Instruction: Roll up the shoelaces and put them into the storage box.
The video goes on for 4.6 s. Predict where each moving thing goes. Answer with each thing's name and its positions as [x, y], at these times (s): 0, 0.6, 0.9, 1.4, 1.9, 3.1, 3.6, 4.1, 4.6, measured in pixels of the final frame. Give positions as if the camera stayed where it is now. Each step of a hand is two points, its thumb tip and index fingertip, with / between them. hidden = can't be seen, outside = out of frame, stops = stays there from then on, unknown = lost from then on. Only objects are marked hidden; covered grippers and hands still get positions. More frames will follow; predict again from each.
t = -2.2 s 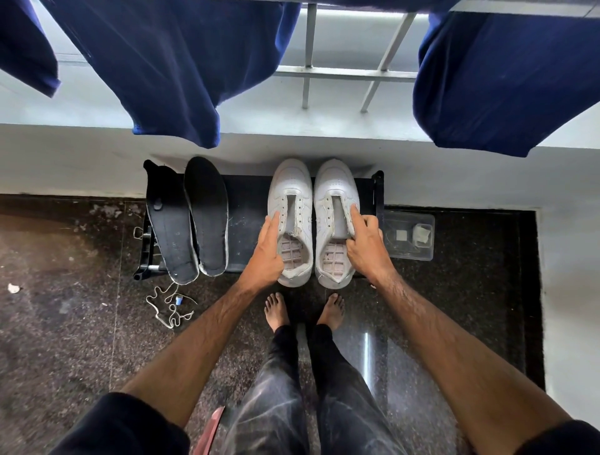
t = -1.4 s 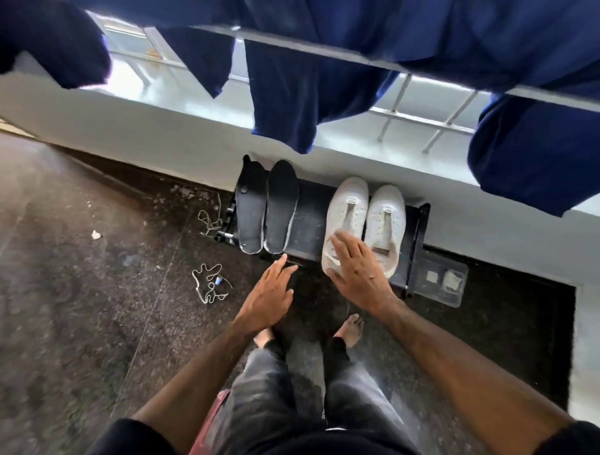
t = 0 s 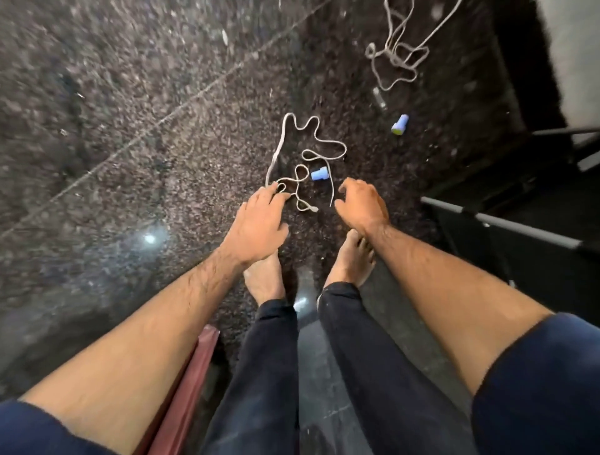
left hand: [281, 228]/[282, 198] [281, 227]/[295, 202] [292, 238]/[312, 146] unknown
right hand: [340, 203]/[341, 195] [337, 189]/[342, 190] [333, 209]/[335, 204] unknown

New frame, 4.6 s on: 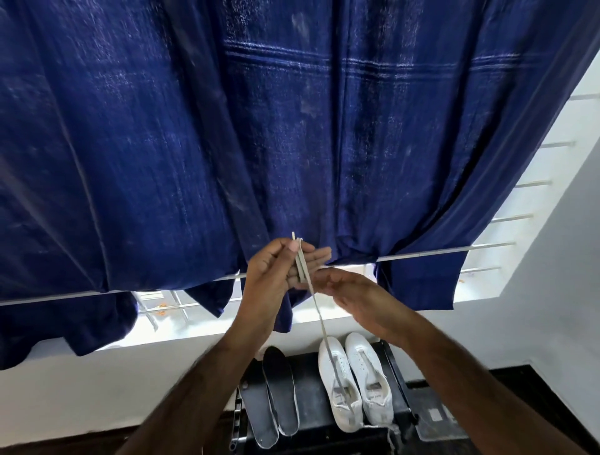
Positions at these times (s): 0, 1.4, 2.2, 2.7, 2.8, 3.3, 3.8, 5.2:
white shoelace: [303, 269] [311, 281] [316, 293] [318, 287] [325, 293] [303, 279] [298, 269] [296, 280]
left hand: [294, 242]/[311, 252] [306, 257]/[322, 260] [313, 274]/[328, 277] [310, 267]/[331, 266] [319, 275]/[339, 276] [291, 267]/[311, 260] [291, 258]/[304, 246] [283, 263]/[303, 261]
right hand: [319, 290]/[301, 283] [316, 303]/[309, 329] [319, 271]/[309, 285] [337, 324]/[335, 341] [339, 303]/[335, 315] [325, 301]/[318, 318] [338, 366]/[338, 376] [318, 329]/[305, 346]

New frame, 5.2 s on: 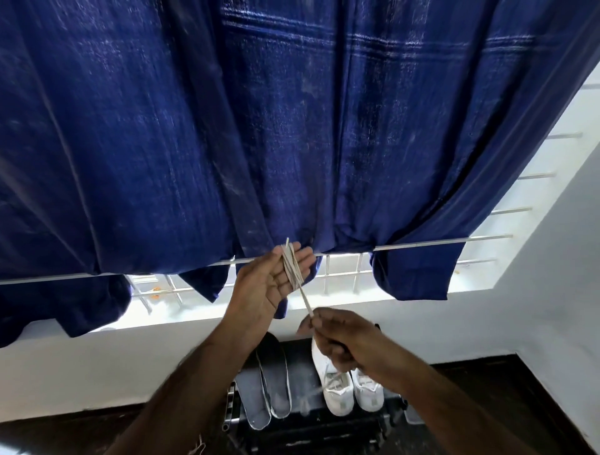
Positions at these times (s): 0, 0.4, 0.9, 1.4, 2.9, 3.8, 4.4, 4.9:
white shoelace: [292, 267] [301, 270] [293, 262] [296, 279] [285, 255] [293, 289] [331, 325] [442, 351]
left hand: [280, 250]/[300, 248] [293, 251]/[313, 245] [294, 260]/[302, 238] [293, 256]/[315, 261] [287, 251]/[296, 232] [287, 276]/[304, 272] [326, 306]/[344, 320] [448, 331]/[453, 349]
right hand: [314, 318]/[300, 335] [337, 323]/[330, 332] [301, 294]/[283, 298] [325, 294]/[315, 306] [299, 308]/[291, 289] [306, 287]/[287, 287] [338, 324]/[332, 323] [456, 357]/[444, 342]

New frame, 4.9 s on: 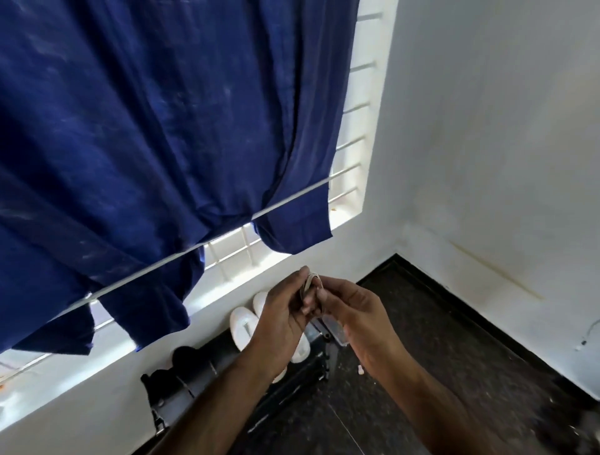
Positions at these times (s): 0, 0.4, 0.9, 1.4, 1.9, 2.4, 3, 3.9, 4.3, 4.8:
white shoelace: [311, 292] [426, 245] [418, 218] [387, 209] [392, 234] [370, 279] [344, 314] [333, 319] [340, 309] [340, 309]
left hand: [309, 272]/[318, 286] [423, 237]/[410, 250] [407, 212]/[414, 218] [381, 212]/[387, 213] [386, 243]/[389, 240] [369, 288]/[362, 286] [340, 317]/[338, 315] [331, 324]/[326, 317] [342, 327]/[334, 317] [380, 308]/[361, 296]
right hand: [323, 292]/[313, 282] [417, 259]/[418, 240] [407, 227]/[401, 223] [390, 215]/[384, 218] [391, 245]/[388, 244] [368, 285]/[367, 283] [344, 318]/[345, 316] [335, 323]/[336, 322] [348, 322]/[346, 313] [382, 302]/[373, 283]

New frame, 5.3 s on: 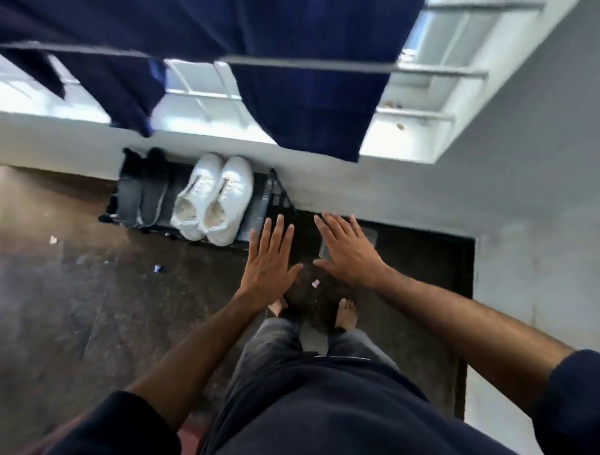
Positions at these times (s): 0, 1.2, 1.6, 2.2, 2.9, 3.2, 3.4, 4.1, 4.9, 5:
white shoelace: hidden [151, 219] [151, 219] [151, 219] [151, 219] [151, 219] [144, 219] [23, 205] outside outside
left hand: [299, 266]/[287, 228] [15, 308]/outside outside [68, 238]/[67, 230] [139, 239]/[136, 229] [140, 240]/[138, 231] [133, 238]/[132, 230] [21, 207]/[28, 203] outside outside
right hand: [314, 260]/[319, 215] [45, 279]/[29, 249] [28, 241]/[23, 217] [86, 224]/[92, 211] [157, 214]/[153, 215] [160, 214]/[158, 212] [151, 213]/[153, 210] [22, 202]/[17, 198] outside outside

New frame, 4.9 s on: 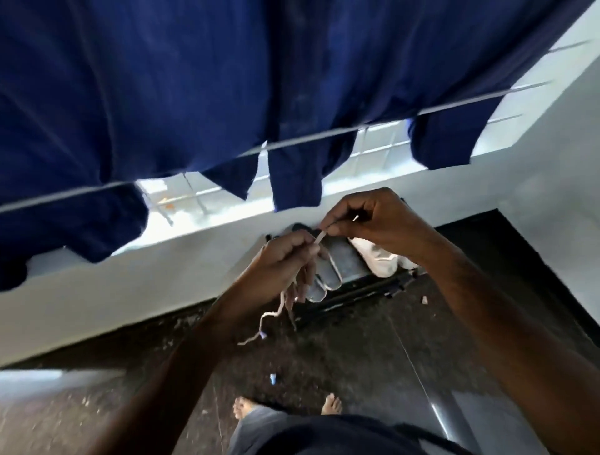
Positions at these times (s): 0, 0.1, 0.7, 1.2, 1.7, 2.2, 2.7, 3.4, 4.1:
white shoelace: [289, 286] [321, 279] [463, 272] [459, 303] [523, 300] [594, 258] outside outside outside
left hand: [313, 247]/[320, 256] [347, 239]/[355, 248] [507, 232]/[516, 268] [492, 233]/[530, 265] [536, 260]/[570, 308] [582, 206]/outside outside outside outside
right hand: [329, 231]/[325, 226] [373, 215]/[364, 208] [512, 218]/[508, 207] [451, 316]/[410, 323] [558, 255]/[564, 286] [581, 303]/[540, 310] outside outside outside

